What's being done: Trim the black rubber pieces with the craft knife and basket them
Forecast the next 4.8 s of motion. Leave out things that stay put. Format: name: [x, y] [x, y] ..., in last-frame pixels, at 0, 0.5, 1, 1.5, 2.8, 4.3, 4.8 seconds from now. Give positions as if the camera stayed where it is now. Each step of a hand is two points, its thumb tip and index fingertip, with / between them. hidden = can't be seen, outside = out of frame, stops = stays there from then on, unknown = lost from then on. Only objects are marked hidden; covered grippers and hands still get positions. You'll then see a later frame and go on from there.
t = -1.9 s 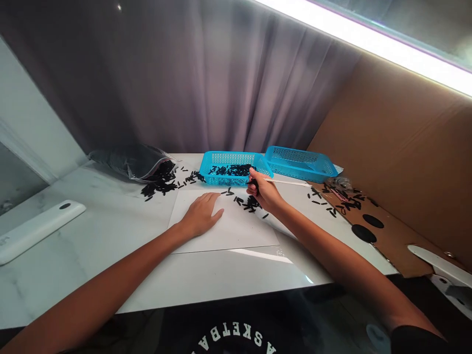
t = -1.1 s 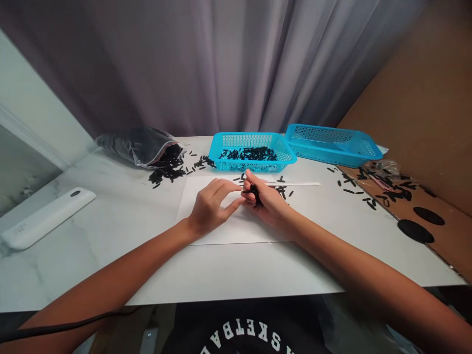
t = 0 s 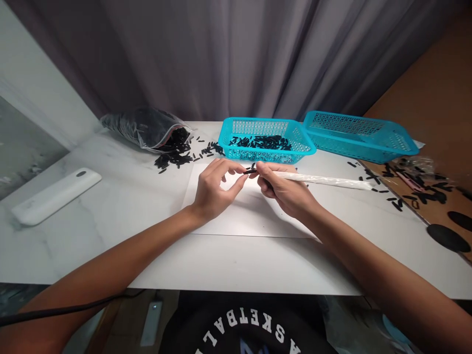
white craft knife: [316, 179] [330, 176] [334, 178] [334, 175] [322, 167] [389, 96] [425, 76]
small black rubber piece: [250, 171] [250, 171] [252, 172] [253, 172] [256, 181] [294, 101] [322, 71]
left hand: [245, 175]/[243, 174] [247, 174]/[246, 172] [250, 176]/[247, 172] [250, 175]/[247, 174] [254, 180]/[254, 182] [290, 99]/[290, 108] [311, 71]/[315, 73]
right hand: [256, 160]/[255, 180] [256, 170]/[256, 183] [256, 174]/[254, 175] [258, 174]/[255, 178] [259, 182]/[261, 185] [308, 84]/[294, 118] [327, 62]/[306, 80]

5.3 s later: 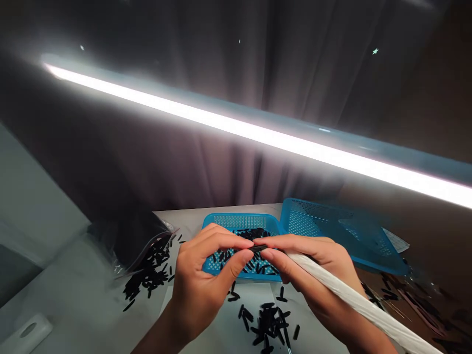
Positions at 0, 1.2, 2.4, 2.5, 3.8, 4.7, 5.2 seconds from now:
white craft knife: [347, 293] [353, 311] [352, 316] [352, 316] [349, 318] [318, 248] [316, 255]
small black rubber piece: [257, 248] [258, 247] [252, 249] [252, 248] [254, 251] [248, 229] hidden
left hand: [249, 247]/[255, 250] [244, 243]/[247, 245] [240, 248]/[244, 249] [240, 247]/[243, 248] [242, 250]/[249, 259] [234, 228]/[238, 232] [263, 251]/[272, 245]
right hand: [259, 247]/[249, 242] [261, 249]/[257, 241] [258, 250]/[254, 250] [257, 252]/[253, 247] [259, 251]/[251, 245] [269, 210]/[270, 220] [268, 216]/[266, 222]

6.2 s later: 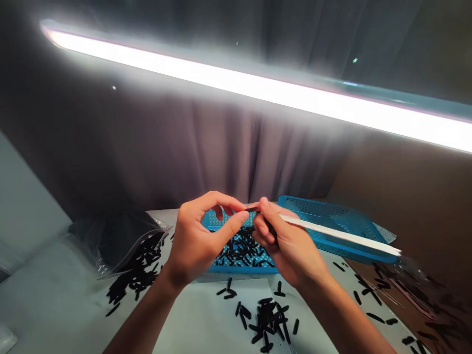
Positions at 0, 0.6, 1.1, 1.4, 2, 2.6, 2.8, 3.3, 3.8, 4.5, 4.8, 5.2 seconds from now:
white craft knife: [333, 233] [356, 271] [362, 270] [364, 268] [363, 267] [362, 266] [362, 267] [360, 262] [347, 241] [361, 251] [324, 218] [304, 224]
handful of black rubber pieces: [270, 227] hidden hidden hidden hidden hidden hidden hidden [294, 258] [281, 228] [277, 220] [259, 235]
small black rubber piece: [251, 209] [254, 216] [257, 218] [256, 219] [256, 220] [255, 220] [255, 221] [253, 224] [254, 221] [248, 222] [233, 210] hidden
left hand: [244, 212]/[244, 211] [245, 217]/[245, 213] [247, 217]/[247, 219] [247, 219]/[247, 218] [247, 217]/[245, 221] [246, 215]/[242, 222] [246, 215]/[242, 224] [246, 212]/[244, 225] [246, 211]/[249, 231] [239, 209]/[240, 239] [232, 194]/[233, 202] [258, 233]/[261, 231]
right hand: [259, 197]/[250, 212] [261, 216]/[256, 217] [265, 215]/[254, 218] [263, 219]/[254, 217] [263, 219]/[251, 220] [262, 220]/[252, 226] [264, 221]/[252, 225] [262, 226]/[259, 242] [258, 219]/[281, 256] [253, 216]/[255, 243] [263, 189]/[258, 202] [250, 200]/[253, 225]

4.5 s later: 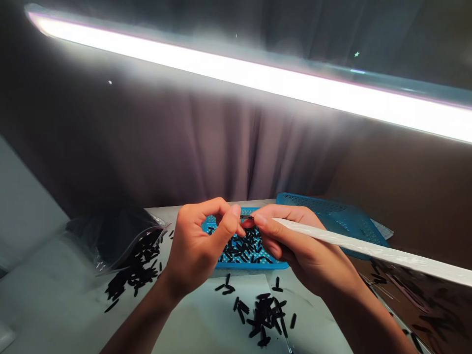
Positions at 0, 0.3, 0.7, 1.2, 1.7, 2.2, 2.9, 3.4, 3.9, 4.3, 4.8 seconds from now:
white craft knife: [361, 247] [323, 214] [303, 220] [297, 219] [346, 233] [347, 267] [338, 260] [326, 256] stops
handful of black rubber pieces: [280, 225] [276, 217] [258, 231] [263, 230] [274, 226] [287, 222] stops
small black rubber piece: [247, 218] [232, 207] hidden hidden hidden hidden hidden hidden hidden hidden hidden
left hand: [237, 205]/[238, 235] [231, 191]/[232, 199] [257, 230]/[260, 227] [246, 209]/[252, 210] [241, 206]/[247, 201] [244, 214]/[249, 210] [246, 215]/[247, 211] [244, 214]/[247, 212] [244, 213]/[246, 212] [241, 205]/[243, 218] [242, 206]/[244, 221]
right hand: [252, 212]/[253, 239] [262, 185]/[257, 199] [249, 196]/[252, 222] [251, 191]/[252, 217] [254, 198]/[258, 218] [251, 211]/[248, 211] [254, 214]/[253, 217] [252, 214]/[252, 218] [253, 213]/[251, 218] [257, 208]/[248, 219] [256, 209]/[245, 215]

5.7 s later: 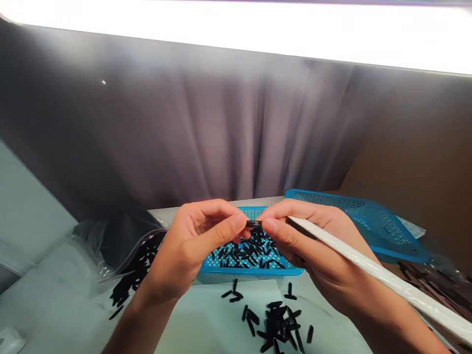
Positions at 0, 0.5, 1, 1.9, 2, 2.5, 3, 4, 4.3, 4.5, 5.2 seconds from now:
white craft knife: [372, 268] [375, 271] [374, 267] [380, 251] [389, 236] [354, 244] [352, 240] [379, 269] [383, 271] [384, 271] [379, 270]
handful of black rubber pieces: [301, 229] [297, 229] [302, 227] [300, 231] [298, 219] [266, 230] [267, 226] hidden hidden hidden hidden
small black rubber piece: [254, 224] [253, 227] [255, 222] [238, 199] [233, 195] hidden hidden hidden hidden hidden hidden
left hand: [248, 215]/[250, 234] [250, 217]/[252, 238] [248, 213]/[250, 233] [230, 194]/[233, 207] [227, 190]/[230, 198] [268, 241]/[268, 238] [247, 216]/[253, 218] [247, 212]/[253, 212] [248, 211]/[252, 212] [246, 210]/[253, 212] [241, 209]/[251, 211]
right hand: [257, 228]/[256, 230] [255, 230]/[254, 233] [258, 225]/[259, 229] [273, 191]/[264, 205] [276, 184]/[265, 201] [258, 196]/[246, 222] [257, 193]/[251, 219] [264, 205]/[259, 219] [263, 205]/[263, 227] [266, 202]/[268, 230] [267, 208]/[258, 220]

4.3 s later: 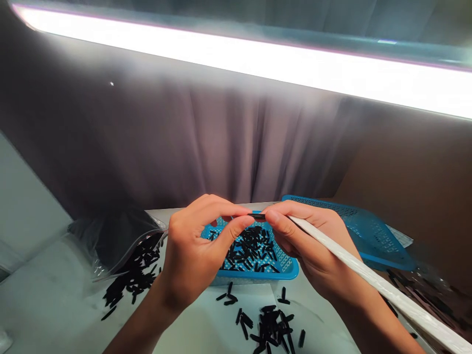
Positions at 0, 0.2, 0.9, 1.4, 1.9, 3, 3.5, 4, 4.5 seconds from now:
white craft knife: [365, 272] [366, 272] [362, 271] [362, 268] [360, 277] [347, 246] [362, 269] [372, 268] [375, 275]
handful of black rubber pieces: hidden hidden hidden hidden hidden [270, 222] [292, 219] [300, 222] [304, 224]
small black rubber piece: [257, 216] [257, 217] [256, 215] [257, 217] [248, 211] hidden hidden hidden hidden
left hand: [246, 215]/[250, 216] [245, 213]/[251, 216] [241, 212]/[250, 215] [242, 212]/[248, 225] [236, 207]/[238, 219] [245, 218]/[248, 224] [240, 217]/[245, 221] [245, 216]/[248, 222] [246, 217]/[249, 217]
right hand: [261, 210]/[260, 231] [264, 207]/[265, 233] [265, 213]/[256, 224] [264, 211]/[264, 239] [263, 205]/[257, 224] [260, 194]/[247, 213] [258, 218]/[260, 218] [262, 215]/[261, 215] [263, 219]/[266, 220]

